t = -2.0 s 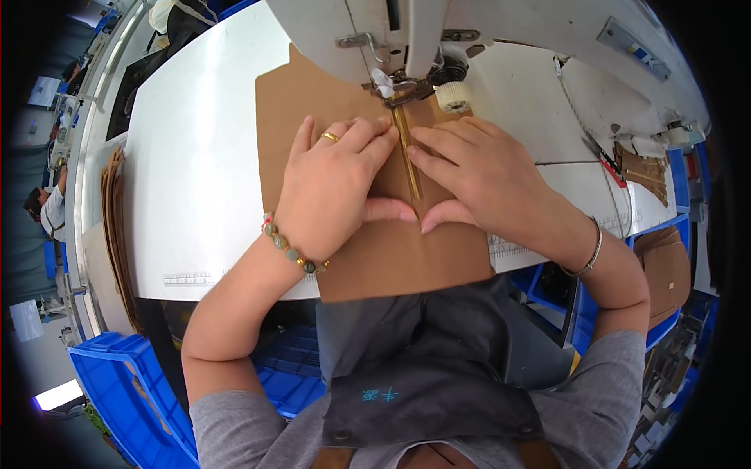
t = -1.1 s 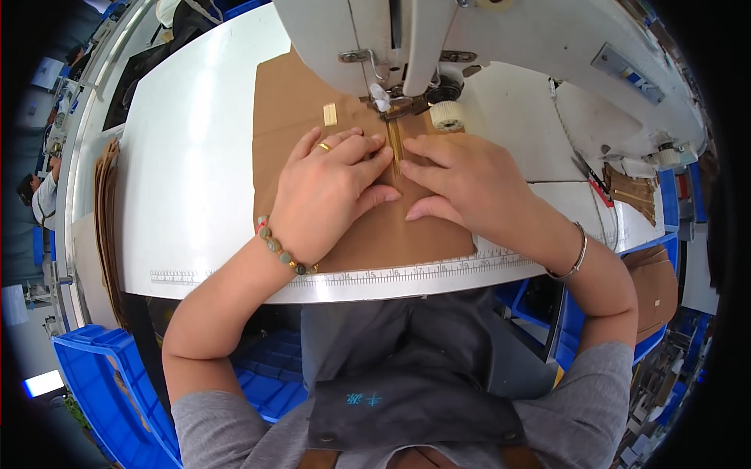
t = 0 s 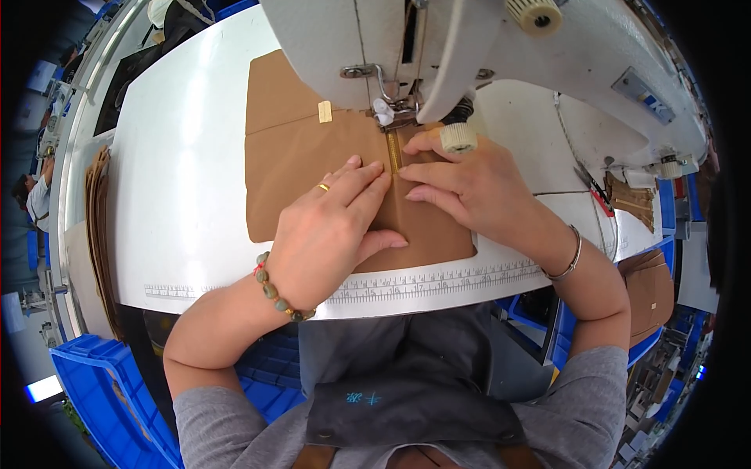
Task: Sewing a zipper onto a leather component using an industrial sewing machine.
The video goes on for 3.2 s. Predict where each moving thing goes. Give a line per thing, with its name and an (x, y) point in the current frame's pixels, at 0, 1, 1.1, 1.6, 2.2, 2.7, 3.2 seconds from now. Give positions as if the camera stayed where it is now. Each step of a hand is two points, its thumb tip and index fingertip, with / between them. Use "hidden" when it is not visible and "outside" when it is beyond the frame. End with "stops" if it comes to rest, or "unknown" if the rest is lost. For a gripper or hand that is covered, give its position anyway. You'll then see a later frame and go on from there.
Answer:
brown leather panel with gold zipper: (366, 145) (362, 132) (360, 126) (356, 119) stops
left hand: (395, 241)/(382, 179) (391, 221)/(383, 156) (392, 211)/(382, 147) (391, 202)/(379, 138) (393, 210)/(385, 148) (392, 203)/(381, 141) (392, 197)/(381, 137)
right hand: (413, 199)/(409, 177) (414, 191)/(411, 164) (408, 186)/(406, 153) (409, 180)/(397, 135) (421, 175)/(414, 147) (408, 186)/(402, 140) (409, 180)/(401, 135)

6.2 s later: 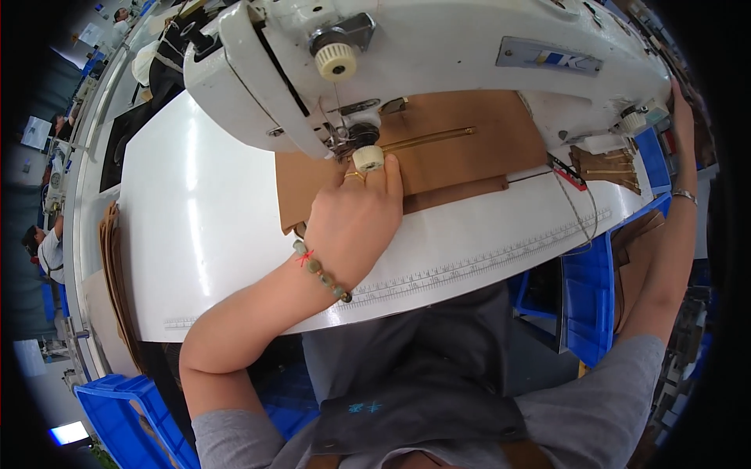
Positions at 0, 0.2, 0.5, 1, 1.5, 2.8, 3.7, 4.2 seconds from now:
brown leather panel with gold zipper: (411, 152) (414, 148) (445, 151) (430, 169) (386, 155) (373, 154) (359, 165) (383, 165)
left hand: (370, 194)/(382, 160) (371, 172)/(380, 141) (391, 188)/(407, 147) (352, 219)/(371, 183) (323, 195)/(349, 170) (340, 131)/(335, 103) (285, 124)/(279, 97) (344, 233)/(338, 185)

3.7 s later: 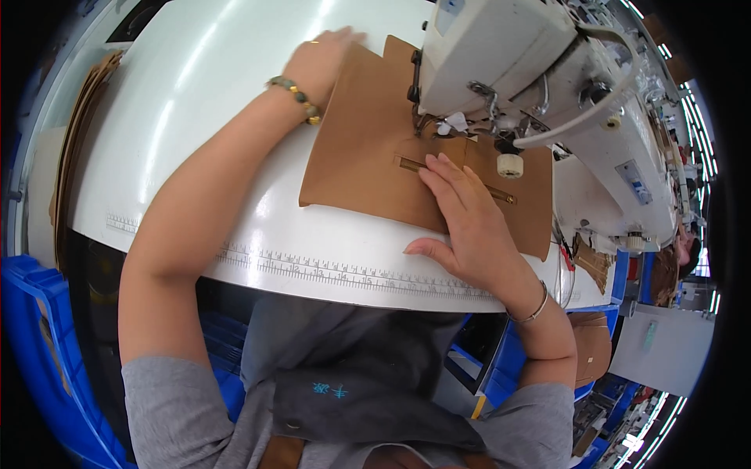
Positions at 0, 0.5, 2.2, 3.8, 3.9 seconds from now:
brown leather panel with gold zipper: (428, 152) (445, 165) (447, 158) (471, 163) (470, 164)
left hand: (355, 70)/(364, 44) (376, 207)/(396, 159) (408, 183)/(416, 145) (393, 184)/(402, 152) (392, 184)/(402, 152)
right hand: (404, 247)/(423, 174) (414, 252)/(421, 172) (684, 229)/(679, 225) (427, 179)/(436, 169) (426, 180)/(431, 163)

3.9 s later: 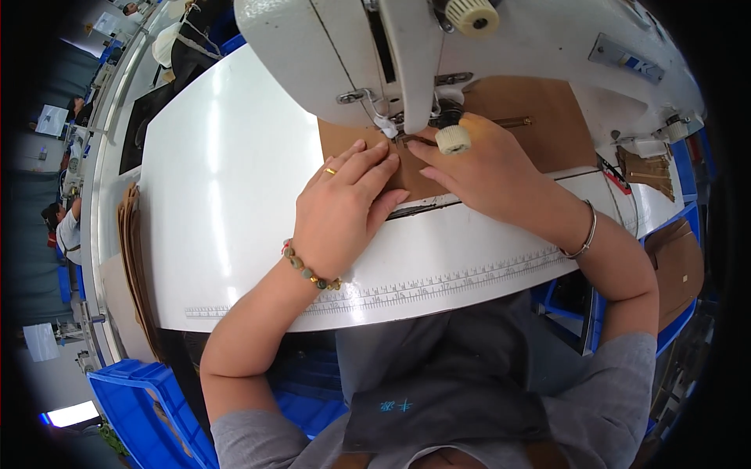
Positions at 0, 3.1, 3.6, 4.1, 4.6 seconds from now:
brown leather panel with gold zipper: (464, 135) (468, 130) (466, 127) (478, 219) (462, 216)
left hand: (398, 192)/(392, 159) (394, 179)/(384, 152) (390, 179)/(383, 148) (398, 292)/(402, 264) (395, 314)/(397, 293)

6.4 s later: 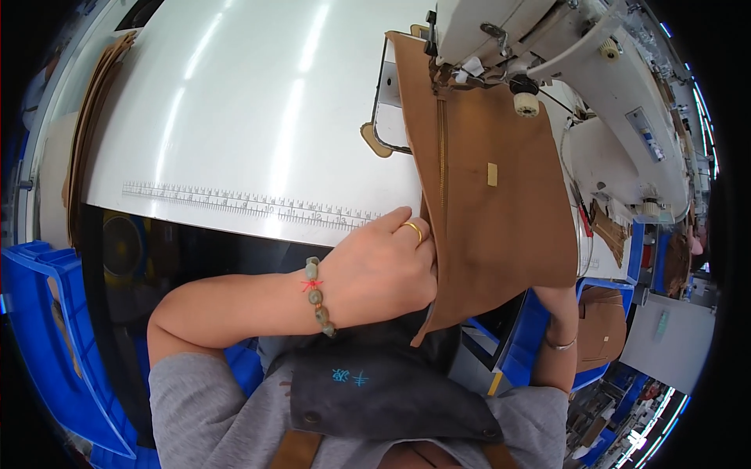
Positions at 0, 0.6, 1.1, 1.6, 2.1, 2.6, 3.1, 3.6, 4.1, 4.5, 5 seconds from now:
brown leather panel with gold zipper: (487, 188) (483, 187) (483, 189) (487, 185) (485, 186) (457, 196) (450, 193) (448, 189) stops
left hand: (414, 265)/(412, 258) (419, 262)/(423, 251) (416, 263)/(426, 241) (415, 261)/(415, 243) (413, 259)/(415, 249) (386, 296)/(412, 265) (349, 210)/(371, 184) (396, 229)/(410, 169) (401, 231)/(416, 136) (406, 207)/(422, 120) (408, 208)/(428, 109)
right hand: (526, 264)/(526, 245) (486, 274)/(488, 252) (480, 262)/(480, 238) (499, 182)/(497, 159) (503, 227)/(498, 201) (440, 274)/(442, 232) (412, 293)/(417, 243) (429, 227)/(442, 186) (425, 221)/(441, 185) (434, 208)/(435, 177) (428, 199)/(443, 118)

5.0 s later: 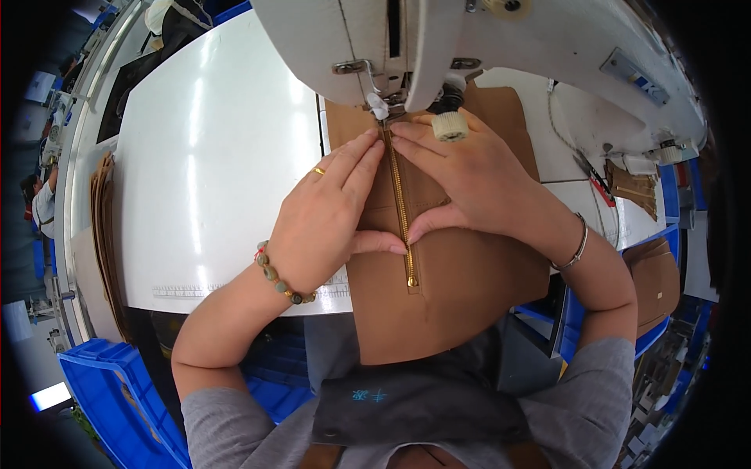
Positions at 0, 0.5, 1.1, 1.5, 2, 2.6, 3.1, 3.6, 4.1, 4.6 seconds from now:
brown leather panel with gold zipper: (432, 213) (433, 213) (431, 209) (432, 204) (432, 202) (431, 202) (431, 203) (429, 179) (426, 165) (427, 163)
left hand: (395, 249)/(380, 144) (394, 250)/(382, 148) (397, 246)/(383, 144) (396, 243)/(382, 142) (394, 240)/(381, 139) (394, 241)/(375, 156) (395, 282)/(391, 201) (390, 231)/(382, 153) (391, 205)/(376, 135) (392, 246)/(387, 190)
right hand: (414, 234)/(403, 142) (410, 231)/(407, 152) (409, 228)/(405, 145) (409, 226)/(406, 146) (405, 222)/(405, 140) (415, 228)/(415, 156) (423, 291)/(414, 223) (412, 244)/(404, 174) (408, 219)/(402, 157) (416, 227)/(415, 194)

